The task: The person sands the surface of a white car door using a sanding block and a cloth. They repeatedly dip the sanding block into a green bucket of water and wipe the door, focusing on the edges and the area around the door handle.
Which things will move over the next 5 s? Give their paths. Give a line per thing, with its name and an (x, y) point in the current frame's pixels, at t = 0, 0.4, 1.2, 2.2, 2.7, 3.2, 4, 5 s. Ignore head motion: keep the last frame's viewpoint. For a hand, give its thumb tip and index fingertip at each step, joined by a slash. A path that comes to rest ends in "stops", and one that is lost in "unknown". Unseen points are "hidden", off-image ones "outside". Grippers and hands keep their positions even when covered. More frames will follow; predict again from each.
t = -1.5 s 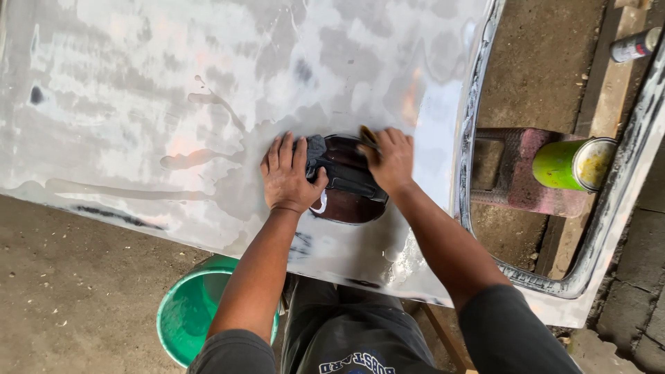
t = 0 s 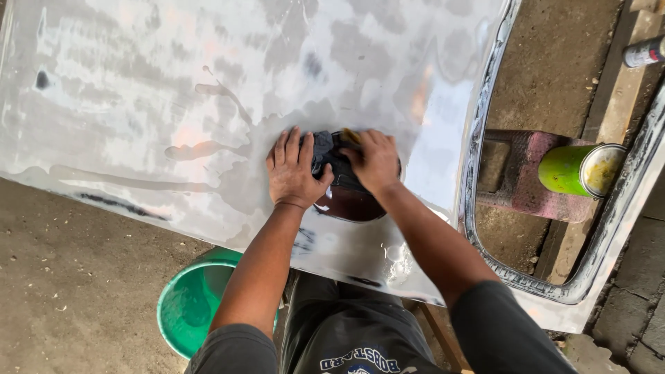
yellow sanding block wrapped in sandpaper: (350, 140) (371, 148) (380, 150) (380, 140) (367, 136) (365, 133) (372, 137) (363, 145)
right hand: (342, 151)/(353, 137) (364, 158)/(377, 148) (372, 162)/(386, 152) (368, 149)/(379, 136) (361, 147)/(373, 138) (358, 143)/(371, 131) (365, 147)/(378, 143) (357, 159)/(372, 148)

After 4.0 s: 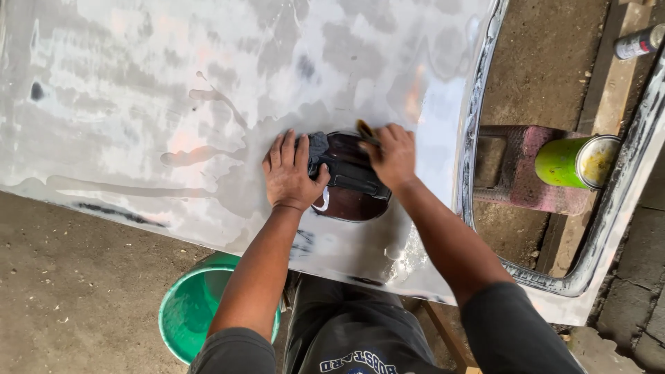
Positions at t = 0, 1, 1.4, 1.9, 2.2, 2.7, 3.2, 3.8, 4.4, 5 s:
dark gray cloth: (317, 146) (318, 147) (320, 148) (320, 146) (362, 140) (358, 143) (348, 139) (299, 150) stops
yellow sanding block wrapped in sandpaper: (368, 133) (359, 142) (379, 152) (404, 159) (442, 177) (453, 184) (448, 186) (396, 137) (386, 137) (321, 140)
left hand: (322, 164)/(305, 135) (324, 166)/(306, 136) (324, 168)/(306, 137) (321, 160)/(313, 138) (383, 161)/(379, 160) (358, 152)/(354, 150) (345, 149)/(340, 147) (303, 167)/(293, 154) stops
right hand: (361, 144)/(373, 139) (354, 156)/(367, 144) (373, 165)/(388, 158) (391, 170)/(409, 162) (424, 182)/(436, 178) (435, 188)/(443, 185) (430, 189)/(441, 179) (386, 148)/(396, 131) (377, 148)/(384, 138) (326, 148)/(330, 138)

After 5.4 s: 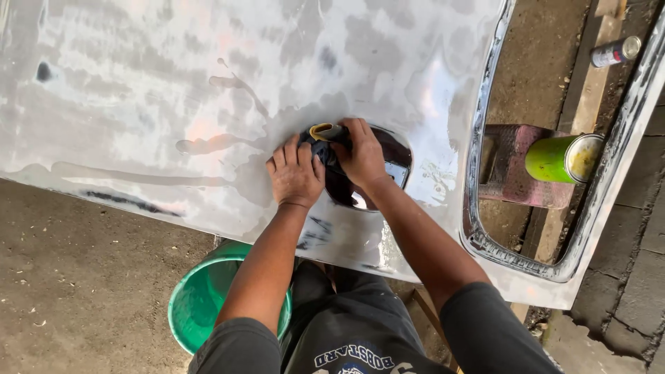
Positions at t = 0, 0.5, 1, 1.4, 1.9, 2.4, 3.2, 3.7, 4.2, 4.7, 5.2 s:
yellow sanding block wrapped in sandpaper: (327, 133) (346, 136) (393, 162) (387, 170) (383, 160) (385, 159) (388, 136) (356, 132) (363, 134) (376, 140) (381, 144)
right hand: (335, 145)/(341, 124) (341, 145)/(354, 120) (383, 166)/(386, 138) (384, 170)/(383, 146) (379, 164)/(381, 140) (382, 181)/(384, 146) (396, 145)/(398, 129) (363, 136)/(362, 127) (370, 142)/(372, 132) (383, 152)/(387, 140) (388, 153)/(390, 142)

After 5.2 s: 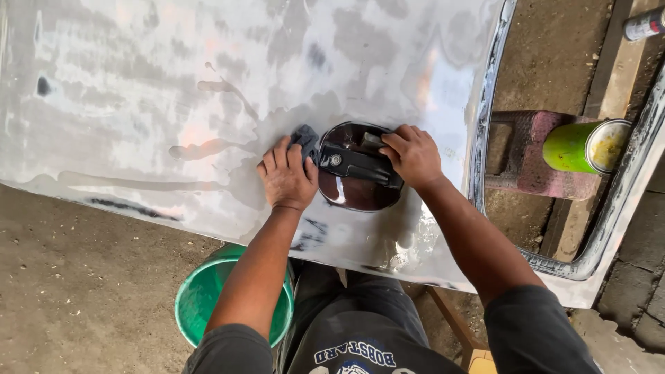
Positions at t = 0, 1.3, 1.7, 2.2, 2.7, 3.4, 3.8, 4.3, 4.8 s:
dark gray cloth: (304, 139) (303, 139) (305, 139) (303, 138) (304, 139) (373, 135) (366, 133) (411, 197) (423, 165)
yellow sanding block wrapped in sandpaper: (375, 141) (383, 134) (385, 134) (384, 131) (378, 129) (425, 161) (443, 180) (447, 193) (444, 205)
left hand: (308, 161)/(298, 146) (307, 161)/(297, 147) (307, 161)/(297, 146) (308, 161)/(297, 146) (307, 161)/(297, 146) (380, 150)/(374, 146) (370, 147)/(367, 143) (400, 213)/(406, 202) (422, 205)/(422, 173)
right hand: (383, 151)/(385, 139) (391, 141)/(394, 132) (393, 142)/(398, 132) (389, 138)/(394, 128) (383, 135)/(389, 124) (426, 164)/(433, 160) (444, 176)/(450, 173) (449, 186)/(453, 185) (449, 202)/(451, 199)

